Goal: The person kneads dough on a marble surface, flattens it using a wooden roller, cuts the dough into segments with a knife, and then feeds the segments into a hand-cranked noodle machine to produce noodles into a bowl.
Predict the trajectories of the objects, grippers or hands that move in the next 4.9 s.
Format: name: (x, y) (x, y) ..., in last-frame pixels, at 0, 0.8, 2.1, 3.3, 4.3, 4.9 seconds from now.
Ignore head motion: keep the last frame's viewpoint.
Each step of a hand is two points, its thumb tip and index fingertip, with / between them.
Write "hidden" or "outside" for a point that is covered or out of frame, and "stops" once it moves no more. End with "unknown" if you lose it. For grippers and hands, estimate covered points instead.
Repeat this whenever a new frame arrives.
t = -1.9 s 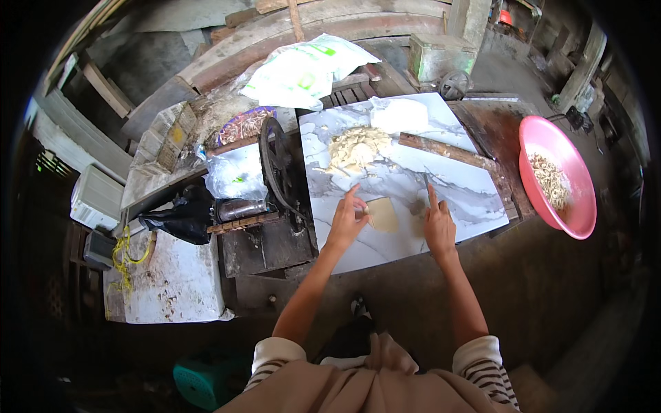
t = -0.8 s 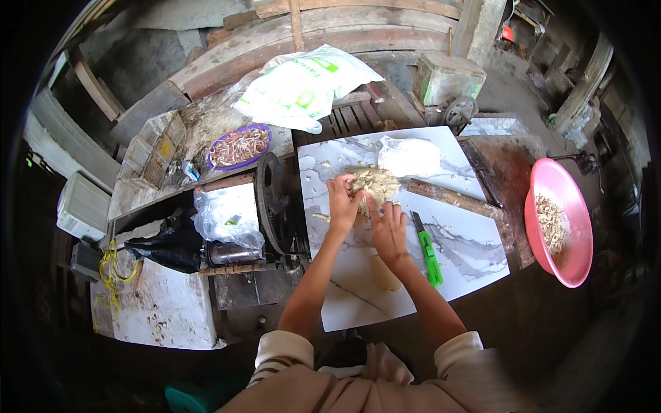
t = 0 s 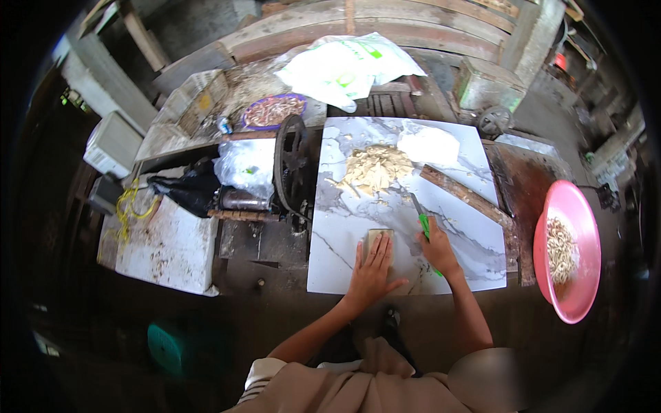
green utility knife: (427, 229) (396, 258) (434, 246) (436, 222) stops
left hand: (405, 278)/(390, 240) (406, 294)/(378, 267) (396, 283)/(377, 264) (369, 191)/(361, 185) (371, 242)/(373, 227) (376, 238)/(372, 230)
right hand: (419, 235)/(423, 219) (394, 261)/(397, 251) (432, 250)/(437, 242) (374, 189)/(383, 186) (383, 245)/(385, 227) (386, 240)/(387, 234)

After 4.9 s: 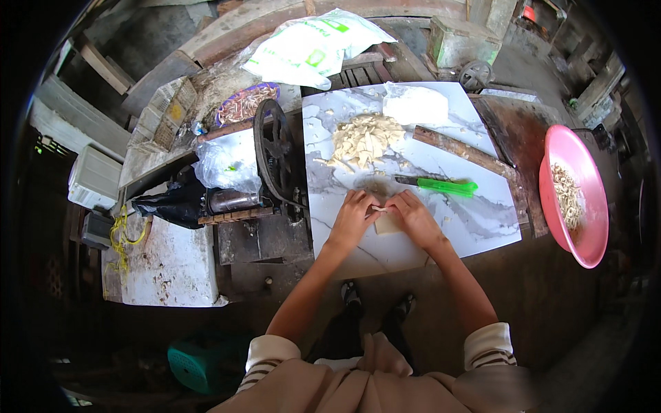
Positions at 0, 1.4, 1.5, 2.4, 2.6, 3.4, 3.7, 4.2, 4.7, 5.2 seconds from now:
rectangular dough sheet: (386, 219) (594, 276) (599, 273) (621, 146) (618, 134) (607, 128) (604, 127) (603, 133) stops
noodle cutter crank handle: hidden (617, 169) (617, 169) (617, 169) (617, 169) (610, 165) (621, 158) (612, 128) (584, 134) (612, 163)
left hand: (381, 212)/(376, 204) (598, 254)/(596, 253) (601, 253)/(600, 251) (620, 141)/(618, 129) (615, 127)/(613, 116) (603, 123)/(601, 111) (601, 121)/(598, 110) (610, 139)/(606, 140) (571, 139)/(580, 138) (577, 131)/(577, 122)
right hand: (392, 212)/(392, 205) (590, 284)/(591, 273) (594, 281)/(596, 271) (617, 174)/(616, 170) (618, 166)/(616, 163) (608, 174)/(610, 171) (619, 155)/(623, 158) (611, 112)/(613, 114) (580, 140)/(580, 138) (606, 170)/(609, 171)

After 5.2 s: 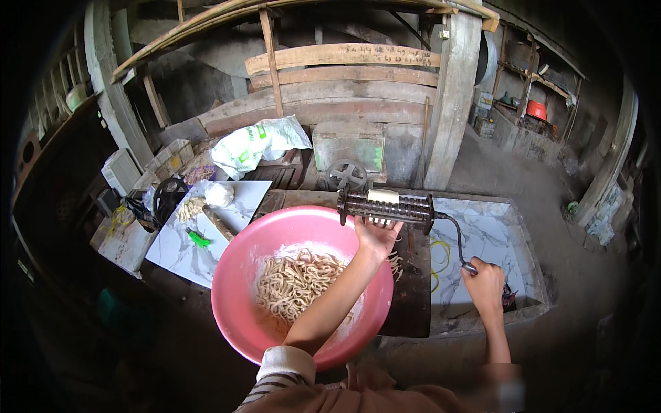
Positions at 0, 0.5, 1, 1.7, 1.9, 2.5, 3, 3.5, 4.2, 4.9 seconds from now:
noodle cutter crank handle: (461, 252) (474, 205) (452, 210) (472, 239) (470, 200) (442, 225) stops
bunch of cut noodles: hidden hidden (378, 225) (382, 227) (377, 227) (336, 258) (297, 252) hidden hidden hidden
left hand: (360, 210)/(379, 200) (361, 207)/(374, 199) (363, 211)/(375, 202) (367, 213)/(375, 206) (366, 215)/(371, 211) (325, 235)/(338, 242) (292, 250)/(300, 246) (297, 249)/(301, 245) (300, 249)/(310, 232) (298, 241)/(311, 227)
right hand: (464, 270)/(472, 270) (496, 189)/(498, 194) (454, 198)/(456, 198) (489, 245)/(491, 245) (497, 180)/(498, 182) (451, 235)/(458, 224) (307, 248)/(306, 241) (338, 245)/(340, 239) (324, 254)/(336, 231) (328, 245)/(326, 241)

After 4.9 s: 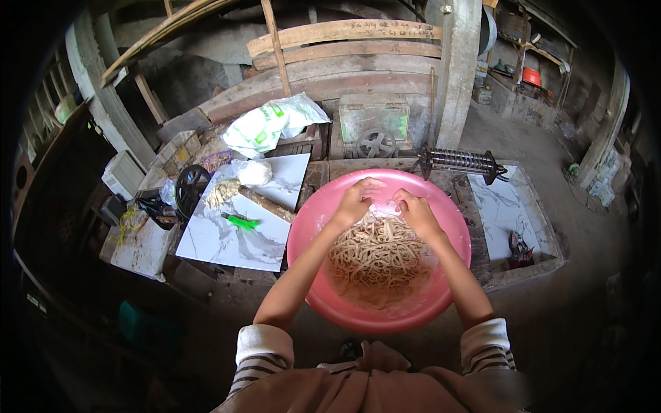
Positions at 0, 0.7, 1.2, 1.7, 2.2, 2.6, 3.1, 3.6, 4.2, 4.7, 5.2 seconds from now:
pile of dough scraps: (223, 192) (223, 192) (223, 192) (223, 192) (223, 192) (241, 195) (237, 196) (216, 194) (223, 195) (220, 184) (229, 196)
left hand: (372, 202)/(384, 187) (257, 293)/(258, 291) (254, 403)/(254, 404) (206, 330)/(211, 331) (207, 208)/(209, 207) (236, 183)/(235, 181) (238, 184)/(239, 184) (220, 189)/(220, 188) (221, 182)/(228, 190) (225, 194)/(230, 176) (229, 215)/(237, 190)
right hand: (400, 203)/(396, 200) (409, 336)/(404, 334) (364, 350)/(366, 347) (262, 301)/(260, 304) (237, 193)/(242, 189) (251, 188)/(260, 186) (245, 183)/(255, 185) (227, 189)/(232, 188) (237, 185)/(237, 191) (224, 189)/(229, 186) (224, 208)/(238, 187)

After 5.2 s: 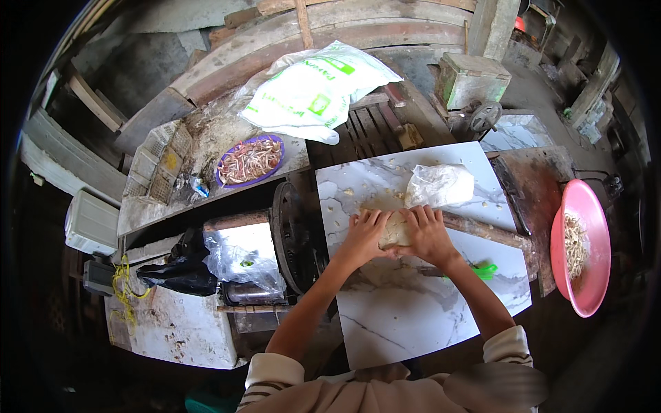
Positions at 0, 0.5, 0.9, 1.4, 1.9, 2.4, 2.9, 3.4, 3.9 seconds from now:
small dough ball: hidden hidden hidden hidden hidden (454, 230) (479, 260) (456, 270) (448, 267)
left hand: (392, 259)/(390, 213) (392, 244)/(382, 210) (413, 245)/(403, 199) (417, 234)/(410, 209) (420, 230)/(411, 206) (415, 227)/(400, 194) (483, 238)/(486, 231) (439, 249)/(453, 257) (452, 269)/(443, 255)
right hand: (391, 253)/(404, 211) (408, 205)/(411, 207) (408, 207)/(420, 210) (427, 195)/(425, 212) (432, 202)/(435, 214) (472, 202)/(451, 204) (488, 245)/(488, 241) (492, 270)/(489, 260) (445, 273)/(453, 252)

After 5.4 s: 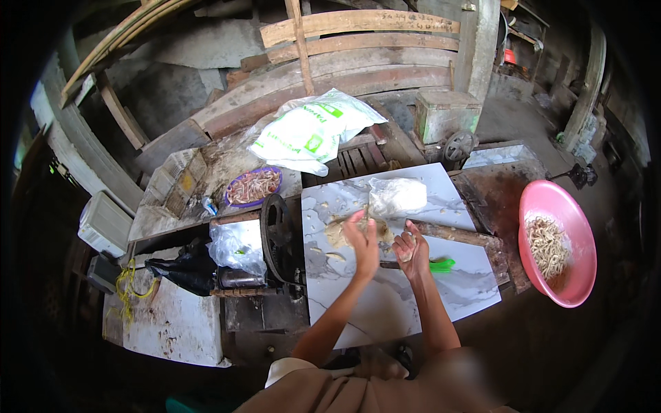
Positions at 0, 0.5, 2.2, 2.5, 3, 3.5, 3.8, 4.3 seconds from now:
small dough ball: (408, 246) hidden (449, 267) (443, 277) hidden hidden hidden hidden
left hand: (373, 219)/(358, 211) (428, 231)/(422, 215) (459, 261)/(429, 246) (421, 250)/(426, 238) (416, 257)/(415, 241) (409, 266)/(412, 248) (367, 251)/(376, 233) (344, 258)/(358, 232)
right hand: (417, 224)/(408, 225) (438, 221)/(428, 204) (451, 234)/(427, 226) (449, 263)/(429, 249) (443, 274)/(427, 257) (420, 284)/(410, 263) (398, 306)/(387, 289) (374, 290)/(361, 271)

